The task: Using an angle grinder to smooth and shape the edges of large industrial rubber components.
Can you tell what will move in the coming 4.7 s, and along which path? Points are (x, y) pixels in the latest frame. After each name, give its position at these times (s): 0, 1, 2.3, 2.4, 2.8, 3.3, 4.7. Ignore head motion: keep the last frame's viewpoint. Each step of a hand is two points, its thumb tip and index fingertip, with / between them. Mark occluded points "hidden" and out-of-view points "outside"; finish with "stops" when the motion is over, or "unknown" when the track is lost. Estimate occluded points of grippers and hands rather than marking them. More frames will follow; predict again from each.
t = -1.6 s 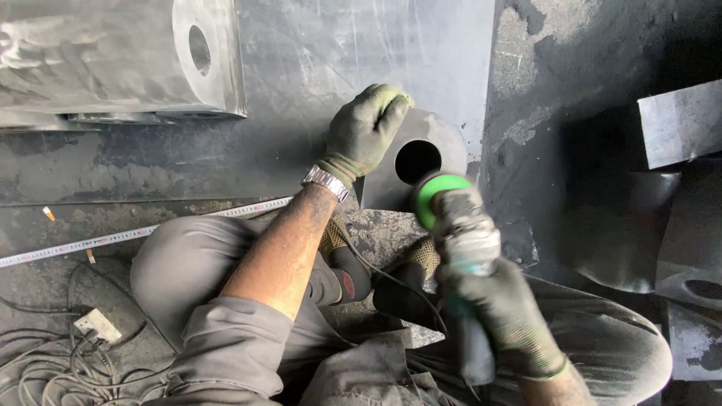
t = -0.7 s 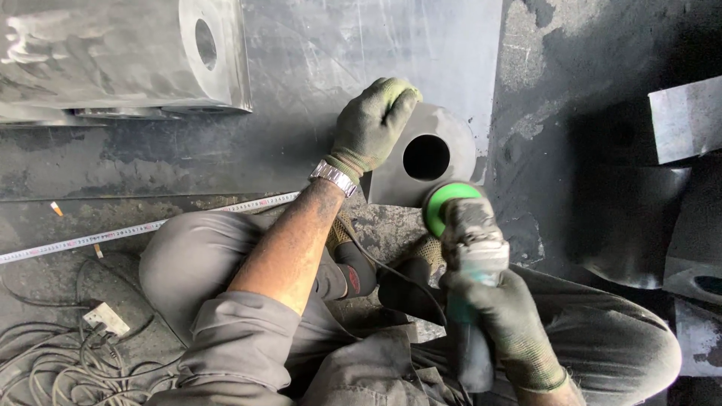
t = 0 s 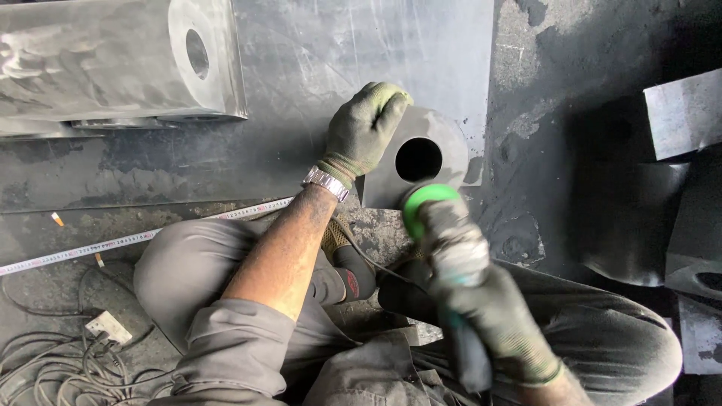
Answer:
angle grinder with green disc: (456, 262) (460, 272) (478, 259) (458, 272) (501, 250) (463, 270) (468, 282)
right hand: (446, 286)/(443, 271) (453, 297)/(449, 276) (462, 292)/(461, 281) (446, 306)/(445, 284) (479, 291)/(473, 273) (448, 296)/(447, 278) (459, 309)/(455, 289)

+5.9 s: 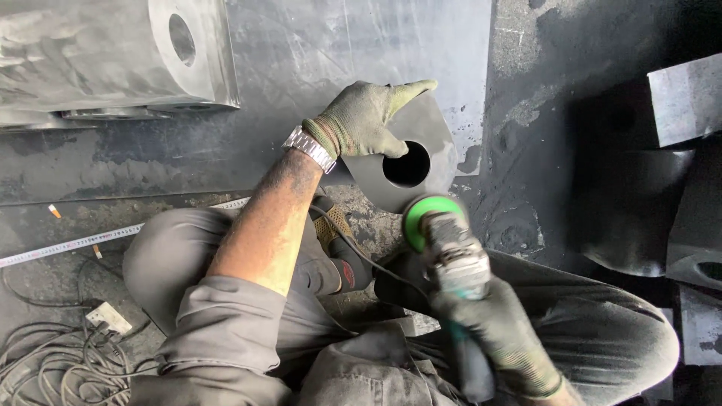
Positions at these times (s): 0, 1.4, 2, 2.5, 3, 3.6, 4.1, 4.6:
angle grinder with green disc: (459, 271) (462, 261) (475, 247) (477, 254) (477, 265) (442, 290) (454, 294) (428, 283)
left hand: (399, 153)/(431, 76) (395, 154)/(430, 78) (397, 159)/(430, 80) (397, 160)/(432, 83) (396, 156)/(430, 79) (397, 154)/(423, 79) (398, 139)/(418, 106) (393, 142)/(435, 111)
right hand: (441, 309)/(439, 284) (449, 304)/(443, 276) (463, 277)/(457, 261) (468, 286)/(460, 263) (472, 294)/(465, 277) (437, 321)/(433, 298) (437, 326)/(437, 296) (411, 316)/(414, 282)

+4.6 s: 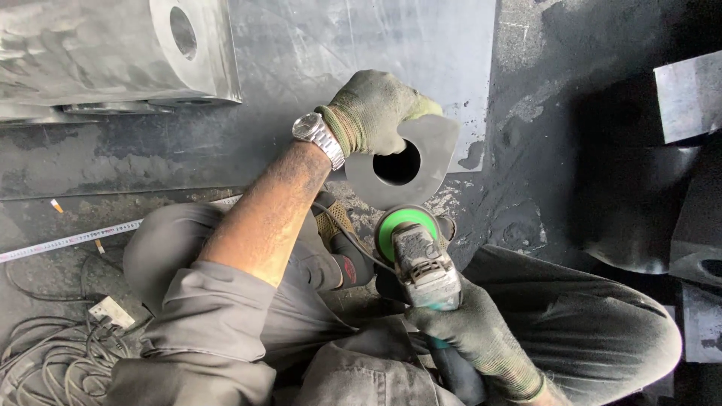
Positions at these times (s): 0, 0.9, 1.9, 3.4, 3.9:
angle grinder with green disc: (430, 284) (467, 261) (433, 282) (482, 240) (480, 252)
left hand: (395, 141)/(439, 110) (394, 143)/(436, 113) (402, 143)/(416, 66) (414, 98)/(415, 84) (413, 98)/(414, 84)
right hand: (413, 318)/(416, 283) (451, 294)/(450, 280) (419, 318)/(419, 287) (468, 272)/(462, 259) (469, 281)/(461, 266)

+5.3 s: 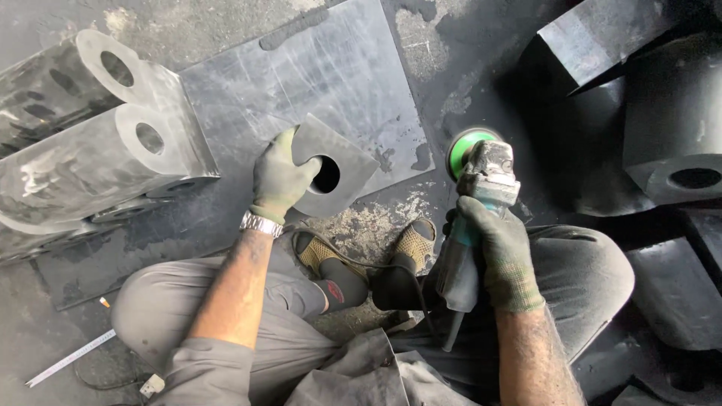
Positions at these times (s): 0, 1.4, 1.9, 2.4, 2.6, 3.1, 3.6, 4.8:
angle grinder with green disc: (481, 203) (497, 195) (454, 201) (342, 198) (314, 199) (289, 192) (338, 181) (307, 177)
D-shaped rubber block with bore: (328, 168) (345, 149) (350, 162) (351, 161) (351, 161) (351, 161) (351, 161) (361, 166)
left hand: (315, 158)/(298, 123) (386, 140)/(364, 119) (291, 148)/(294, 160) (323, 219)/(329, 211) (315, 223)/(324, 220) (286, 214)/(301, 210) (326, 200)/(338, 202) (285, 180)/(292, 164)
right hand: (466, 202)/(462, 201) (497, 188)/(488, 187) (447, 196)/(443, 194) (325, 201)/(333, 200) (283, 200)/(297, 193) (260, 191)/(280, 186) (312, 177)/(322, 177) (288, 180)/(297, 180)

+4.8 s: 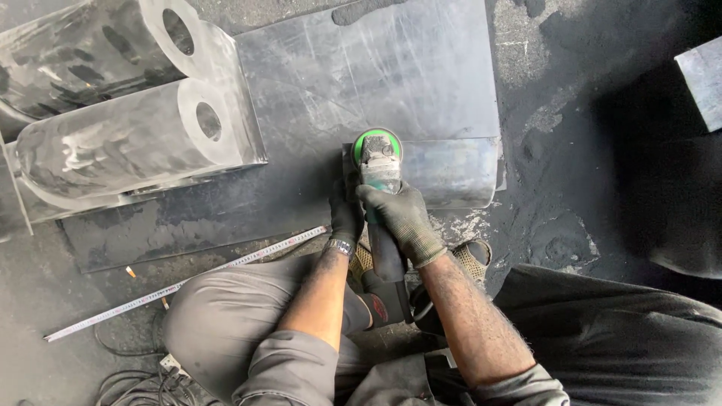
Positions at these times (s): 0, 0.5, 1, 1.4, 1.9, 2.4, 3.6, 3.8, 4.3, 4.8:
angle grinder with green disc: (381, 192) (441, 190) (418, 192) (449, 191) (465, 191) (473, 188) (425, 192) (402, 189) (504, 190) (411, 191)
D-shaped rubber block with bore: (423, 174) (412, 177) (411, 175) (406, 177) (405, 177) (404, 178) (419, 181) (419, 178) (410, 177) (432, 176)
left hand: (342, 179)/(349, 161) (349, 179)/(340, 180) (346, 177)/(342, 179) (344, 178)/(343, 177) (345, 177)/(338, 179) (344, 178)/(335, 177) (352, 189)/(350, 183) (352, 196)/(349, 180) (345, 183)/(348, 178) (348, 187)/(353, 176)
right hand: (362, 193)/(368, 191) (422, 185)/(425, 187) (401, 191)/(406, 191) (431, 188)/(434, 187) (449, 185)/(450, 185) (457, 182)/(457, 184) (407, 189)/(411, 192) (386, 188)/(389, 192) (494, 178)/(489, 180) (394, 187)/(399, 189)

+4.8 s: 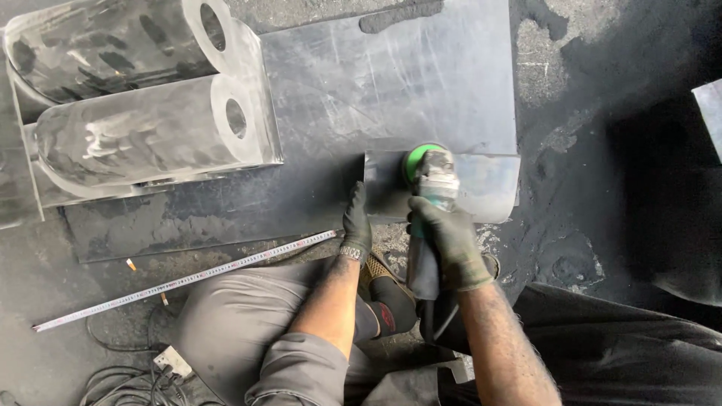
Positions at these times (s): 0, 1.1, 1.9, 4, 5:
angle grinder with green disc: (431, 205) (617, 234) outside hidden hidden
D-shaped rubber block with bore: (441, 186) (422, 180) (436, 192) (313, 209) (37, 137)
left hand: (357, 192)/(362, 181) (361, 179)/(348, 172) (522, 231)/(518, 219) (235, 195)/(232, 191) outside/(5, 183)
right hand: (415, 201)/(417, 202) (643, 223)/(634, 216) outside unknown

